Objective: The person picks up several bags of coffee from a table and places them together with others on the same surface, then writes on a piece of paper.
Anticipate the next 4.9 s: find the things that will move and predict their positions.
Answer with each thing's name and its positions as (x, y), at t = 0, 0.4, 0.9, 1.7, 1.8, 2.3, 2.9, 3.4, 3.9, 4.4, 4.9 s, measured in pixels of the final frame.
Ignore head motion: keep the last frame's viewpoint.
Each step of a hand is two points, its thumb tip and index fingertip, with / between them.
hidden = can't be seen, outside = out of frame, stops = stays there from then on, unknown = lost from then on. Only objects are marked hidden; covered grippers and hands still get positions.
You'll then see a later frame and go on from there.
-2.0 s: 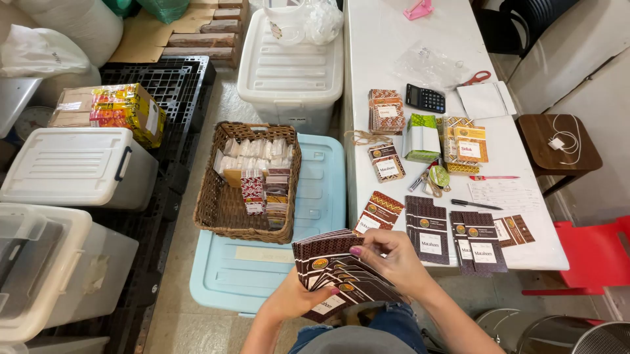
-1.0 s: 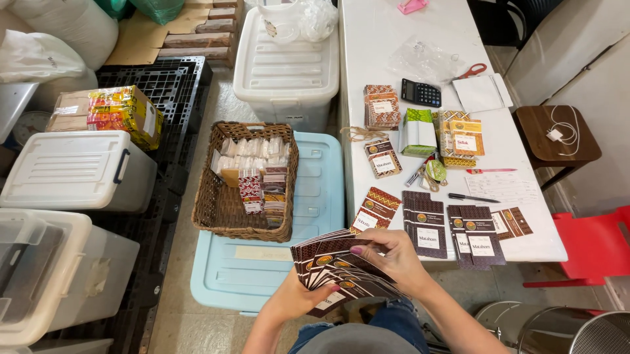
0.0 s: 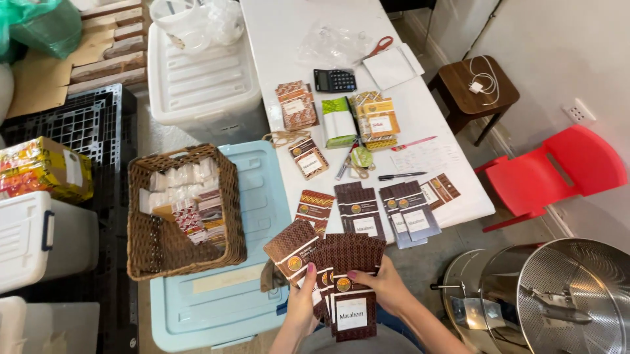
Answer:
stack of dark brown Matahom coffee packets: (330, 275) (372, 266) (404, 254) (356, 233) (348, 233) (260, 249) (190, 276) (203, 286) (218, 275) (244, 268) (251, 271)
small batch of dark brown Matahom coffee packets: (354, 287) (397, 281) (426, 258) (423, 210) (422, 210) (417, 211) stops
crumpled brown-grey cloth: (273, 276) (273, 276) (273, 276) (273, 276) (273, 276) (279, 268) (286, 259) (252, 280) hidden hidden hidden
left hand: (312, 264)/(311, 257) (361, 257)/(364, 256) (397, 249)/(400, 248) (362, 227)/(361, 229) (356, 231)/(349, 224) (265, 258)/(264, 245) (195, 283)/(201, 262) (209, 298)/(211, 286) (230, 284)/(232, 273) (252, 285)/(253, 268) (260, 287)/(261, 275)
right hand: (346, 274)/(348, 259) (386, 248)/(384, 244) (411, 248)/(440, 223) (427, 204)/(439, 187) (426, 206)/(440, 188) (359, 227)/(364, 209) (282, 274)/(283, 272) (227, 247)/(236, 255) (243, 251)/(241, 255) (253, 258)/(252, 251) (280, 245)/(273, 253)

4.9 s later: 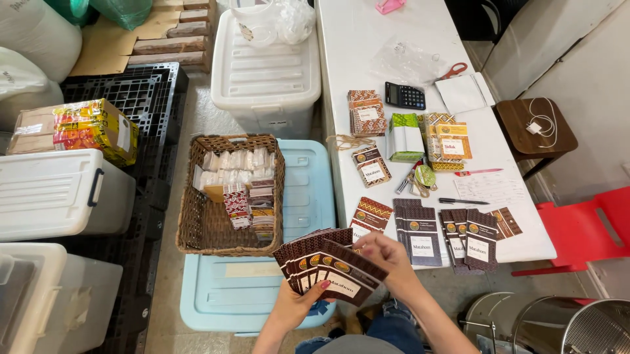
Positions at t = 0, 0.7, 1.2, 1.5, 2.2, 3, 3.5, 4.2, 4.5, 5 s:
stack of dark brown Matahom coffee packets: (325, 265) (321, 266) (326, 268) (322, 268) (324, 269) (327, 279) (338, 285) (343, 295) (339, 296) (329, 296)
left hand: (328, 283)/(326, 272) (326, 283)/(325, 283) (327, 285)/(325, 277) (326, 284)/(323, 277) (328, 286)/(326, 276) (329, 292)/(329, 287) (336, 295)/(336, 298) (344, 303)/(346, 291) (334, 301)/(332, 287) (333, 301)/(332, 299)
right hand: (366, 246)/(354, 253) (363, 253)/(355, 249) (352, 260)/(364, 267) (369, 250)/(355, 267) (349, 255)/(347, 258) (358, 271)/(355, 273) (361, 274)/(368, 282) (359, 282)/(366, 280) (370, 285)/(365, 284) (392, 311)/(373, 297)

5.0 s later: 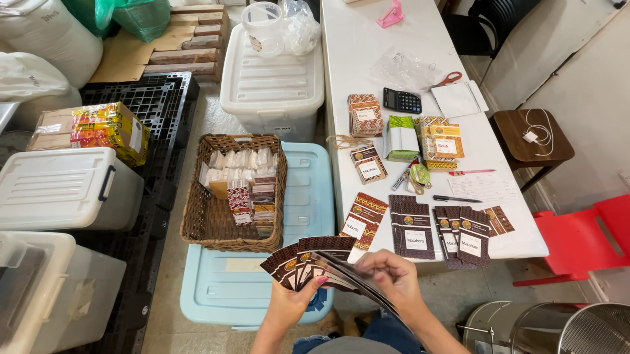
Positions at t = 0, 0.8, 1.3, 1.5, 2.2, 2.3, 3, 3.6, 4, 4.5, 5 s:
stack of dark brown Matahom coffee packets: (320, 267) (328, 271) (314, 268) (329, 282) (344, 289) (350, 284) (365, 262) (425, 251) (421, 219) (388, 222) (352, 236)
small batch of dark brown Matahom coffee packets: hidden hidden hidden hidden hidden hidden (387, 279) (456, 271) (485, 255) (486, 244) (494, 233)
left hand: (324, 276)/(324, 275) (324, 278)/(322, 277) (324, 281)/(320, 283) (326, 292)/(322, 284) (335, 300)/(330, 284) (343, 301)/(336, 284) (355, 260)/(360, 256) (415, 255)/(415, 257) (426, 220)/(413, 228) (392, 220)/(382, 230) (355, 236)/(356, 233)
right hand: (375, 275)/(360, 267) (364, 253)/(356, 261) (391, 269)/(359, 277) (357, 276)/(360, 261) (429, 299)/(367, 290) (409, 322)/(372, 288) (387, 284)/(388, 269) (460, 264)/(466, 232) (490, 249)/(501, 245) (490, 244)/(507, 240) (475, 234)/(488, 226)

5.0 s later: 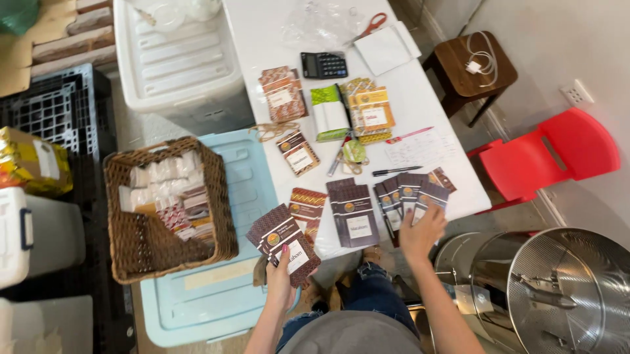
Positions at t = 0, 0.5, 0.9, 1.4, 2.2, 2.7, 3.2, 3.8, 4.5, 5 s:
stack of dark brown Matahom coffee packets: (285, 245) (279, 273) (279, 271) (287, 265) (307, 235) (273, 262) (259, 271) (184, 292) (171, 310) (192, 317)
single dark brown coffee packet with white back: hidden hidden hidden hidden (305, 245) (312, 225) (349, 225) hidden hidden (348, 241)
crumpled brown-grey cloth: (261, 271) (261, 271) (261, 271) (261, 271) (261, 271) (261, 271) (267, 263) (274, 253) (243, 264) hidden
left hand: (286, 247)/(290, 239) (286, 278)/(286, 271) (284, 274)/(285, 267) (290, 270)/(292, 263) (298, 232)/(325, 234) (272, 264)/(282, 256) (259, 274)/(266, 266) (185, 293)/(195, 279) (185, 318)/(187, 304) (215, 323)/(222, 312)
right hand: (411, 210)/(423, 199) (292, 266)/(296, 272) (337, 226)/(360, 200) (342, 229)/(361, 199) (309, 265)/(314, 239) (308, 253)/(319, 222) (372, 220)/(380, 194) (277, 281)/(270, 255) (241, 265)/(245, 241) (188, 286)/(194, 293)

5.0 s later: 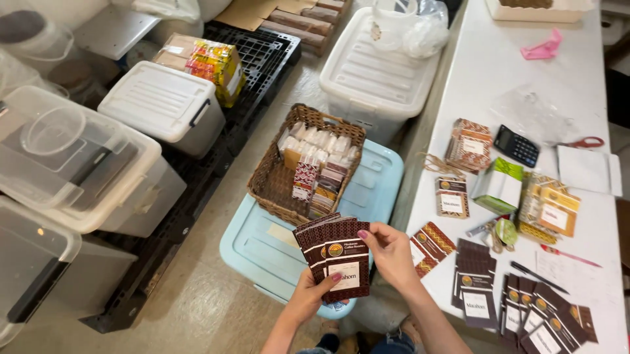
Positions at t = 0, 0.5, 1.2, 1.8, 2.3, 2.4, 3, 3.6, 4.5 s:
stack of dark brown Matahom coffee packets: (335, 258) (355, 260) (361, 263) (358, 264) (366, 274) (365, 273) (369, 277) (357, 275) (357, 319)
left hand: (341, 276)/(345, 273) (357, 280)/(358, 277) (366, 287)/(363, 271) (362, 288)/(357, 266) (365, 297)/(362, 276) (365, 295)/(362, 276) (367, 299)/(363, 277) (360, 300)/(357, 281) (357, 344)/(358, 326)
right hand: (360, 233)/(357, 241) (412, 250)/(398, 252) (422, 288)/(403, 272) (408, 284)/(410, 291) (396, 264)/(399, 271) (398, 264)/(397, 271) (398, 263)/(404, 276) (417, 287)/(391, 282) (434, 324)/(390, 320)

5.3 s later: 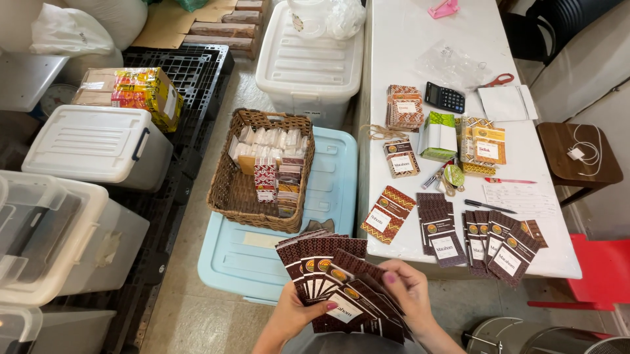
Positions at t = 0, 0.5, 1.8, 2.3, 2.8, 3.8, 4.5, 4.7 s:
stack of dark brown Matahom coffee packets: (337, 283) (339, 282) (332, 279) (344, 282) (352, 279) (386, 274) (442, 283) (443, 271)
left hand: (337, 304)/(334, 286) (338, 303)/(334, 287) (336, 301)/(332, 284) (340, 302)/(334, 282) (337, 299)/(329, 262) (372, 286)/(378, 279) (427, 295)/(430, 284) (439, 280)/(440, 271)
right hand: (386, 275)/(374, 275) (368, 262)/(373, 269) (396, 264)/(369, 295) (358, 256)/(369, 268) (387, 267)/(355, 263) (403, 248)/(441, 213) (466, 274)/(456, 256) (455, 270)/(457, 257)

